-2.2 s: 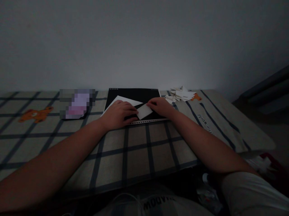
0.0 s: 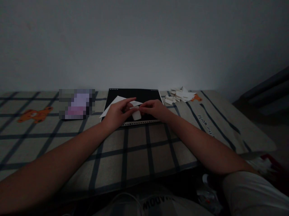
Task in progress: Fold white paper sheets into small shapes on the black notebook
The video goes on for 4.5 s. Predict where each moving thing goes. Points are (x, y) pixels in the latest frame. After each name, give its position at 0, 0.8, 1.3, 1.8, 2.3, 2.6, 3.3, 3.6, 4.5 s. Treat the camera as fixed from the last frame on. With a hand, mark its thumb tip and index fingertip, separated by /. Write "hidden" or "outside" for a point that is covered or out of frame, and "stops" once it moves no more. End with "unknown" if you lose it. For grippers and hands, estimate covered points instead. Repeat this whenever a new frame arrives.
small folded white paper strip: (136, 114) (138, 111) (137, 109) (138, 107) (139, 106) (138, 107) stops
left hand: (138, 109)/(136, 99) (138, 107)/(133, 113) (136, 105)/(135, 107) (138, 107)/(136, 110) (137, 110)/(136, 111) (137, 109)/(136, 109) stops
right hand: (138, 110)/(138, 112) (140, 107)/(139, 108) (140, 109)/(139, 110) (141, 106)/(140, 107) (141, 104)/(141, 106) (140, 106)/(140, 107) (141, 107)/(138, 106) (143, 107)/(139, 107) (138, 110)/(137, 108)

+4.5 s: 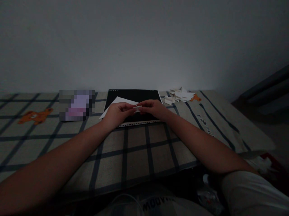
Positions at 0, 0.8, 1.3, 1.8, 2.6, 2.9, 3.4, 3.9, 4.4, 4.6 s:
left hand: (138, 110)/(136, 109) (135, 109)/(135, 109) (135, 109)/(134, 111) (136, 108)/(133, 111) (138, 111)/(134, 113) (138, 113)/(134, 115) (140, 111)/(135, 113) (139, 109)/(134, 111) (138, 109)/(136, 110) (138, 109)/(137, 109)
right hand: (138, 110)/(137, 108) (139, 111)/(142, 114) (138, 111)/(141, 114) (138, 111)/(140, 114) (138, 109)/(137, 110) (138, 111)/(137, 112) (138, 111)/(139, 112) (138, 111)/(141, 111) (137, 111)/(141, 110) (138, 108)/(142, 109)

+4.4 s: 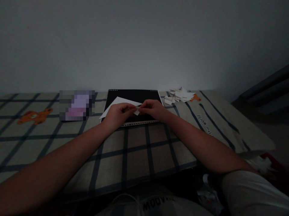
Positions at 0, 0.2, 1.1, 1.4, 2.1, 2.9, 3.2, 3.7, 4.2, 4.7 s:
small folded white paper strip: (137, 112) (138, 108) (167, 100) (166, 101) hidden hidden hidden hidden hidden hidden
large white paper sheet: (119, 102) (119, 102) (119, 102) (119, 102) (128, 103) (132, 104) (130, 104) (131, 106) (133, 110) (134, 110)
left hand: (138, 109)/(136, 110) (138, 109)/(137, 109) (138, 113)/(140, 110) (137, 114)/(140, 113) (134, 115)/(134, 108) (134, 116)/(132, 106) (131, 116)/(131, 109) (130, 116)/(131, 109) (130, 116)/(132, 112) (130, 117)/(131, 112)
right hand: (137, 111)/(141, 110) (139, 108)/(142, 109) (169, 100)/(167, 100) (168, 102)/(168, 99) (140, 118)/(135, 108) (140, 119)/(137, 104) (140, 119)/(137, 105) (140, 122)/(133, 111) (142, 122)/(136, 116) (144, 116)/(140, 116)

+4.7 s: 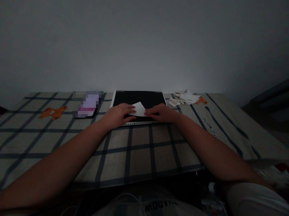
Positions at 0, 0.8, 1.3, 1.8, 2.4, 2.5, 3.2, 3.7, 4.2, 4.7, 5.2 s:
left hand: (135, 117)/(136, 113) (135, 116)/(138, 112) (136, 117)/(139, 111) (136, 119)/(138, 111) (136, 119)/(138, 108) (136, 121)/(138, 107) (134, 123)/(141, 107) (134, 122)/(139, 108) (136, 122)/(140, 110) (136, 119)/(140, 106) (136, 119)/(140, 109)
right hand: (149, 116)/(144, 117) (150, 110)/(148, 106) (146, 120)/(143, 114) (145, 120)/(143, 114) (144, 121)/(141, 116) (144, 122)/(141, 116) (145, 122)/(141, 113) (145, 122)/(140, 113) (144, 121)/(142, 116) (147, 111)/(147, 112) (148, 104)/(152, 108)

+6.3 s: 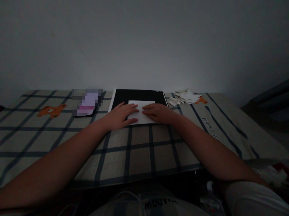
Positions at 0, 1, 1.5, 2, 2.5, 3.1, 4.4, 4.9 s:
left hand: (137, 120)/(138, 111) (132, 109)/(135, 102) (139, 119)/(140, 109) (136, 115)/(136, 110) (135, 115)/(135, 108) (135, 115)/(135, 108) stops
right hand: (146, 116)/(141, 114) (147, 113)/(144, 112) (145, 108)/(143, 98) (146, 110)/(140, 104) (146, 112)/(139, 106) (146, 115)/(138, 111) (146, 116)/(141, 117) (147, 115)/(143, 117)

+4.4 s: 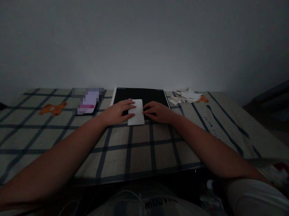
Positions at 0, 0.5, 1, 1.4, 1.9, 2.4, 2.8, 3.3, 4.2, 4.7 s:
right hand: (146, 115)/(142, 116) (147, 113)/(143, 115) (148, 113)/(143, 116) (147, 113)/(143, 115) (147, 112)/(142, 111) (145, 114)/(139, 112) (145, 114)/(140, 113) (144, 113)/(139, 112) (141, 115)/(136, 112) (141, 116)/(136, 113)

